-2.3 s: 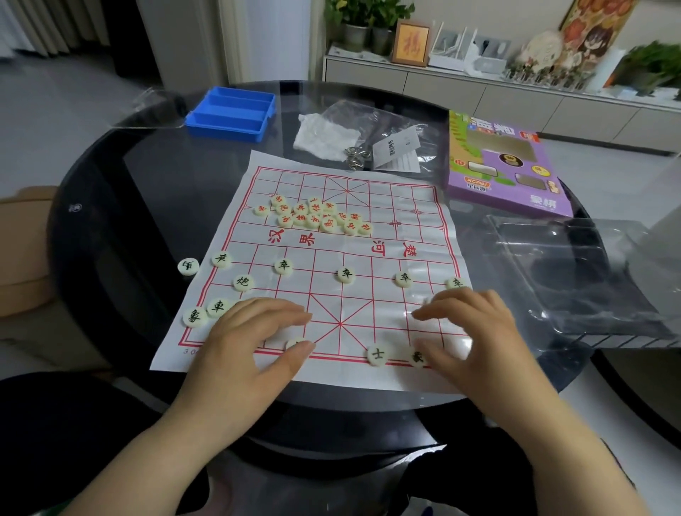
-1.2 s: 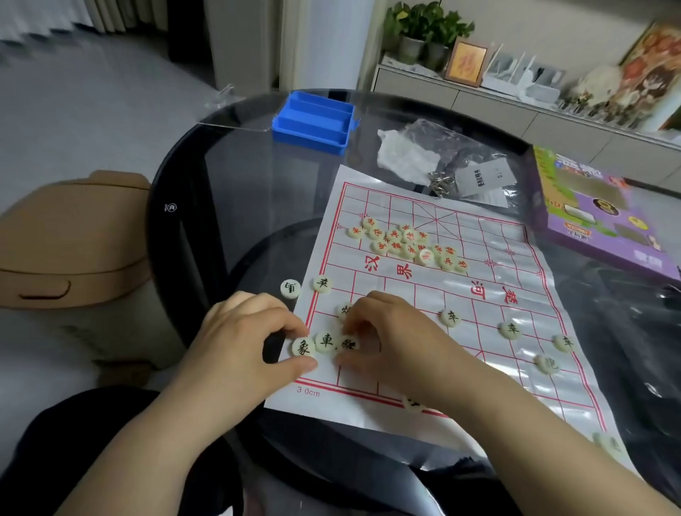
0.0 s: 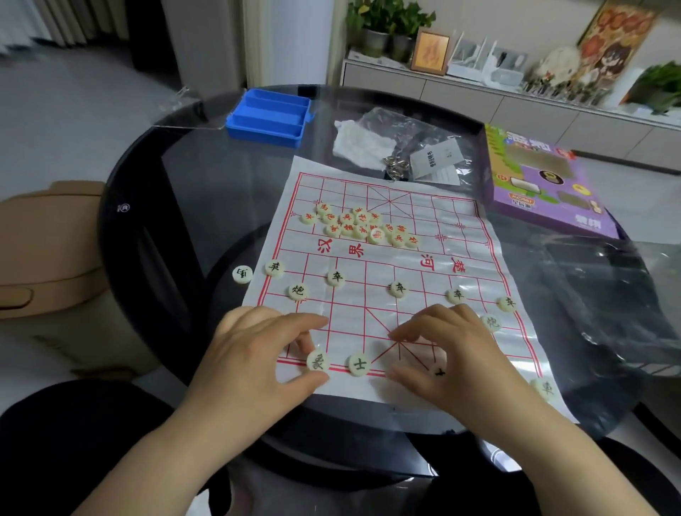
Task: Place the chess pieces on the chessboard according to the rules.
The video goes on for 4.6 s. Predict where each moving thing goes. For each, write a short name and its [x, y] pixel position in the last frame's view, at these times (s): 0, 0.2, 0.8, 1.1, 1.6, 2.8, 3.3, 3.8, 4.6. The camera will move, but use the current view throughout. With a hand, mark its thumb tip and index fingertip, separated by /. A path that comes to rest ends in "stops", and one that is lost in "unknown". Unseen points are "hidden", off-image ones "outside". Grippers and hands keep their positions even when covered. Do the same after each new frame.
black elephant chess piece: [452, 351] [459, 358] [478, 378] stops
black chariot chess piece: [275, 318] [275, 318] [275, 318] [275, 318] [277, 319] [255, 350] stops
black horse chess piece: [243, 275] [243, 275] [243, 275] [242, 275] [236, 304] [274, 350] [277, 351] [289, 351] [292, 357]
left hand: [329, 379]/[334, 306] [340, 381]/[344, 314] [260, 293]/[262, 253] [248, 283]/[251, 236] [264, 311]/[260, 268] [225, 343]/[252, 298] [261, 364]/[268, 331] [260, 368]/[267, 340] [263, 388]/[267, 321]
right hand: [379, 369]/[382, 348] [371, 369]/[372, 344] [309, 395]/[307, 368] [276, 327]/[270, 287] [258, 303]/[256, 278] [243, 356]/[246, 327] [261, 363]/[290, 349] [277, 373]/[285, 350] [289, 362]/[295, 323]

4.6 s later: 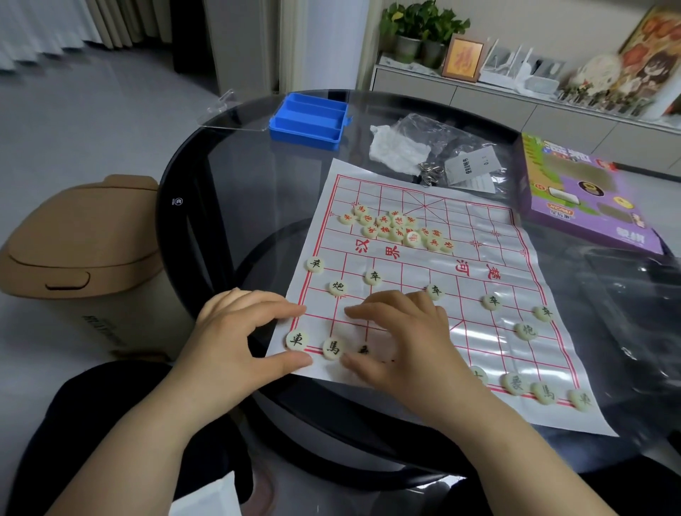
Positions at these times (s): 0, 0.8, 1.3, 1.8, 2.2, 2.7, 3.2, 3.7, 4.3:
left hand: [315, 374]/[316, 314] [387, 368]/[376, 326] [387, 374]/[380, 321] [401, 352]/[367, 314] [327, 235]/[336, 225] [345, 212]/[344, 193] [340, 206]/[345, 195] [344, 209]/[344, 192] [341, 204]/[343, 194]
right hand: [335, 353]/[337, 318] [402, 370]/[388, 353] [431, 366]/[431, 336] [434, 392]/[430, 372] [487, 309]/[476, 286] [450, 236]/[438, 222] [427, 247]/[422, 230] [422, 246]/[429, 229] [424, 235]/[422, 227]

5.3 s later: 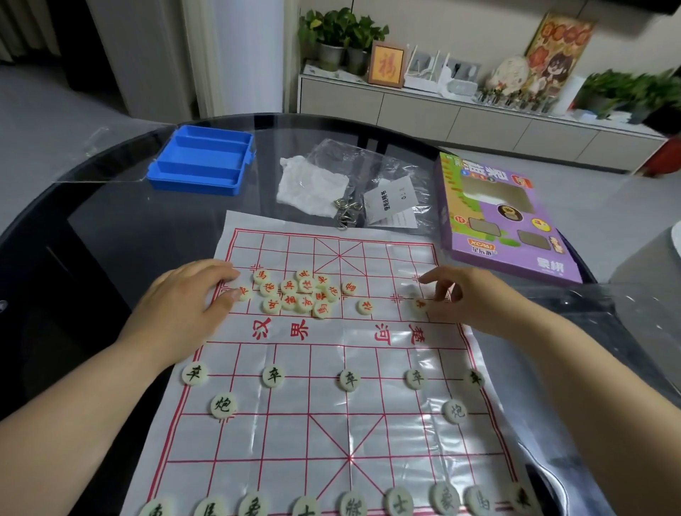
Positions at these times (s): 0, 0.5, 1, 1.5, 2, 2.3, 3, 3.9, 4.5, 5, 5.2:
red soldier chess piece: [420, 304] [432, 300] [451, 296] [449, 297] [442, 296] [438, 296] [424, 295] stops
red soldier chess piece: [289, 286] [289, 286] [289, 286] [289, 286] [289, 286] [289, 286] [287, 283] [396, 279] [396, 296] stops
right hand: [418, 301]/[409, 276] [425, 294]/[429, 287] [438, 291]/[446, 280] [439, 292]/[432, 279] [361, 295]/[352, 269] [339, 289]/[337, 266] [285, 276]/[270, 268] [380, 275]/[391, 266] [385, 295]/[377, 281] [383, 296]/[392, 283] [382, 292]/[385, 270]

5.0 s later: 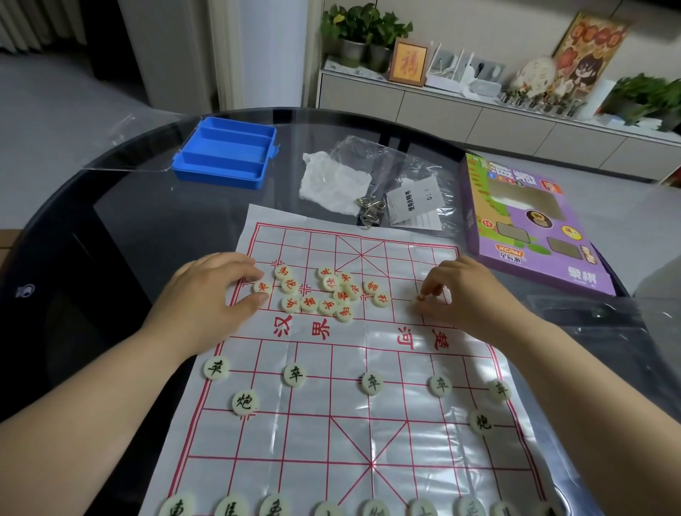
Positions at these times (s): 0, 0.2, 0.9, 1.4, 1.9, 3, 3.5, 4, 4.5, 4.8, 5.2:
red soldier chess piece: [328, 306] [328, 306] [328, 306] [328, 306] [328, 306] [327, 304] [381, 276] [392, 294] hidden hidden hidden
red cannon chess piece: [344, 313] [344, 313] [344, 313] [344, 313] [344, 313] [344, 313] [344, 313] [329, 308] [314, 302] [305, 299] [306, 299]
red elephant chess piece: [381, 298] [381, 298] [374, 288] [371, 288] [345, 274] hidden hidden hidden hidden hidden hidden
left hand: [266, 284]/[266, 262] [268, 283]/[265, 260] [264, 283]/[265, 260] [261, 281]/[265, 260] [262, 281]/[267, 256] [262, 284]/[270, 252] [313, 281]/[327, 248] [349, 314]/[388, 306] [324, 284]/[345, 274] [313, 294]/[330, 269] [310, 291]/[321, 250]
right hand: [407, 299]/[415, 286] [406, 294]/[409, 273] [359, 287]/[359, 271] [357, 287]/[351, 265] [331, 275]/[326, 255] [315, 299]/[298, 278] [366, 269]/[371, 258] [382, 286]/[377, 275] [354, 273]/[351, 261] [351, 288]/[345, 273] [346, 289]/[352, 271]

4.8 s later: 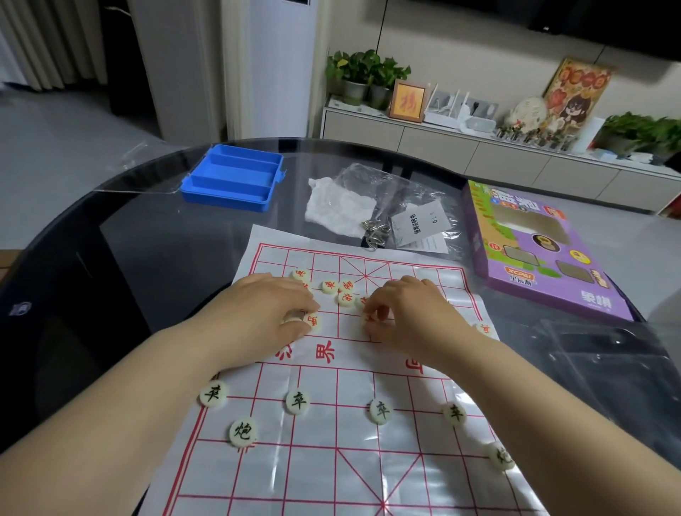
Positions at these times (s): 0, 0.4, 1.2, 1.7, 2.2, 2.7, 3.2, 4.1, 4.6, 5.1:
red soldier chess piece: [284, 323] [284, 323] [284, 323] [284, 323] [269, 322] [310, 283] [308, 306] stops
red cannon chess piece: [311, 320] [312, 320] [305, 323] [305, 323] [305, 323] [305, 323] [305, 323] [303, 332] stops
left hand: [319, 315]/[336, 290] [316, 311]/[327, 270] [266, 324]/[269, 281] [267, 319]/[256, 288] [266, 301]/[275, 272] [273, 303]/[278, 277] [270, 296]/[280, 271] [256, 288]/[268, 260] [258, 295]/[267, 274] [258, 298]/[262, 274]
right hand: [357, 310]/[352, 295] [353, 311]/[358, 293] [336, 312]/[326, 286] [281, 320]/[281, 299] [260, 330]/[265, 300] [297, 284]/[295, 269] [296, 304]/[289, 288] [300, 329]/[297, 310] [295, 335]/[297, 315] [289, 332]/[293, 310]

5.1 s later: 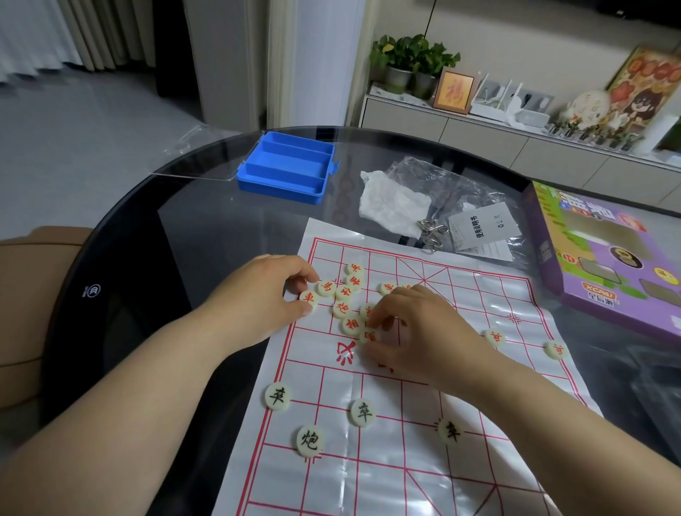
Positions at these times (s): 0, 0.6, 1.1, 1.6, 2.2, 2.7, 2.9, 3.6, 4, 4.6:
red chariot chess piece: [309, 299] [311, 299] [307, 294] [277, 273] hidden hidden hidden hidden hidden [281, 275]
red cannon chess piece: [369, 335] [329, 304] hidden hidden [303, 289] stops
left hand: [318, 297]/[325, 272] [299, 286]/[309, 257] [329, 281]/[332, 258] [283, 257]/[288, 240] [326, 303]/[320, 243] [326, 303]/[320, 242] [325, 303]/[320, 243] [324, 301]/[318, 242] [325, 302]/[319, 243] [326, 301]/[314, 233]
right hand: [351, 337]/[354, 313] [320, 301]/[316, 281] [329, 280]/[323, 265] [335, 297]/[323, 262] [322, 279]/[314, 261] [337, 276]/[326, 256] [330, 265]/[327, 253] [344, 248]/[327, 247] [374, 250]/[354, 246] [352, 257]/[347, 251]

